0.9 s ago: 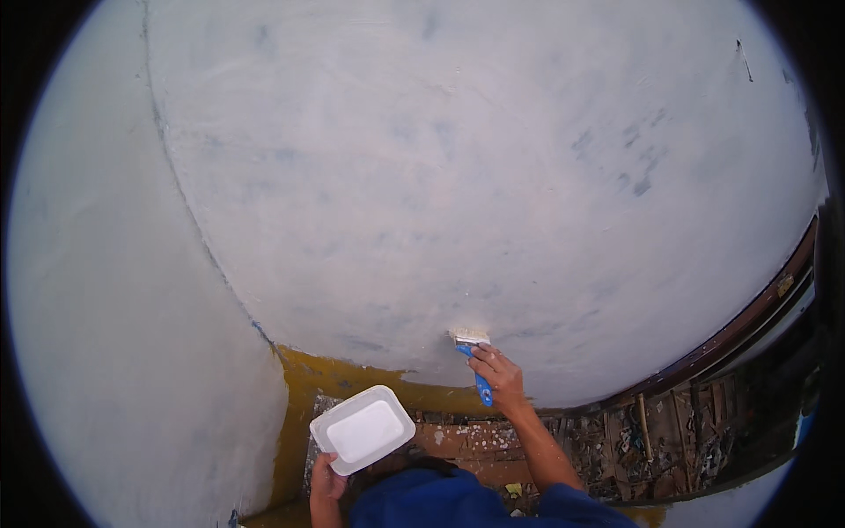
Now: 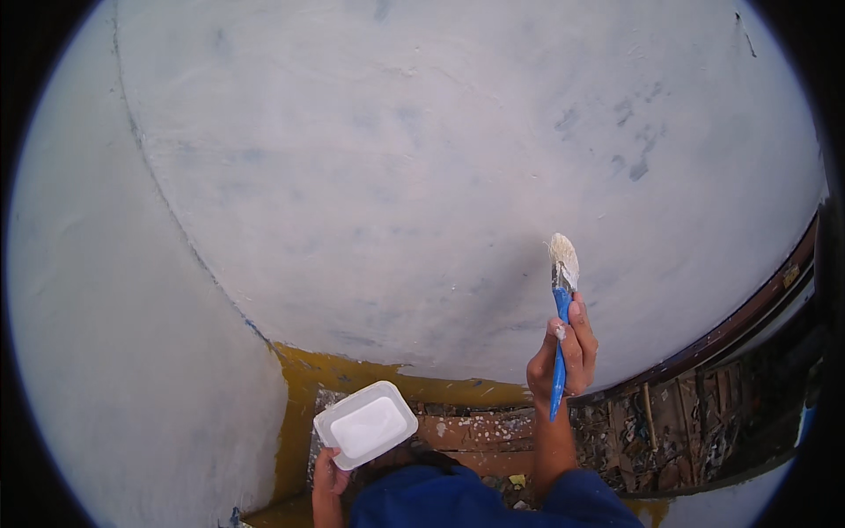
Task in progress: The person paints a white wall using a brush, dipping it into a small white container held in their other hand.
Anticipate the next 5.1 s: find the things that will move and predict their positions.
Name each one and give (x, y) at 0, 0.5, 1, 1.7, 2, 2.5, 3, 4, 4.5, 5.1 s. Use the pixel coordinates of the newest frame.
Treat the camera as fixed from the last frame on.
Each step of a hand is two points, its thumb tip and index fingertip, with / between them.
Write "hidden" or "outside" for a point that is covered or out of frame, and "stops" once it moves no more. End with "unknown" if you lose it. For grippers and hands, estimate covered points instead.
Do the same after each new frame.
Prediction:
blue-handled paintbrush: (562, 304) (438, 392) (392, 417) (396, 420) (430, 400) (441, 404) (424, 412) (463, 410) (483, 398) (497, 387)
small white rectangular paint container: (366, 425) (366, 422) (382, 423) (393, 422) (397, 421) (392, 418) (402, 417) (402, 410) (395, 414) (386, 412)
left hand: (336, 449)/(344, 428) (336, 448)/(343, 428) (352, 448)/(361, 433) (364, 446)/(371, 430) (366, 444)/(375, 429) (362, 439)/(372, 425) (370, 438)/(379, 424) (364, 423)/(378, 416) (357, 430)/(370, 416) (352, 430)/(363, 415)
right hand: (546, 322)/(546, 321) (446, 407)/(443, 397) (404, 422)/(405, 415) (401, 425)/(403, 417) (431, 397)/(435, 392) (459, 396)/(450, 396) (428, 413)/(432, 403) (491, 430)/(482, 419) (483, 416)/(478, 410) (500, 391)/(497, 400)

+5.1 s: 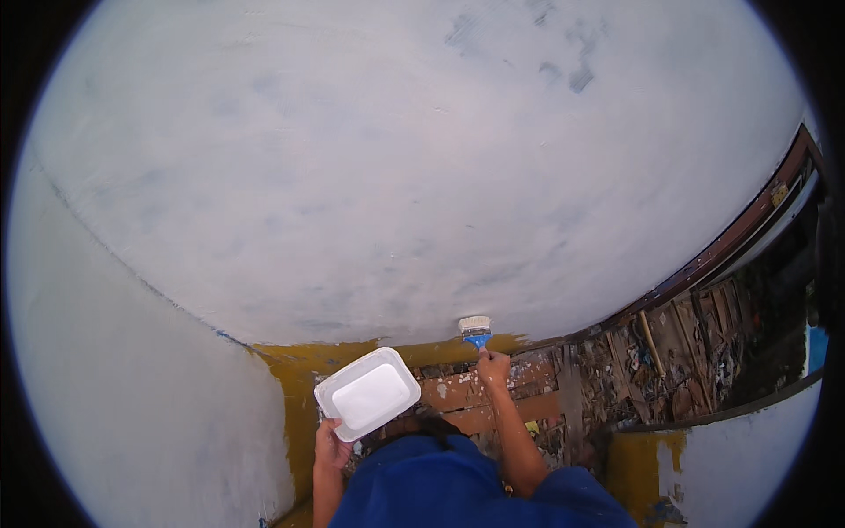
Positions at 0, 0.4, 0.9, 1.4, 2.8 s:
blue-handled paintbrush: (479, 343) (557, 274) (519, 299) (474, 357) (450, 345)
right hand: (484, 347)/(483, 357) (552, 297)/(545, 293) (525, 314)/(519, 320) (475, 357)/(476, 364) (452, 354)/(450, 361)

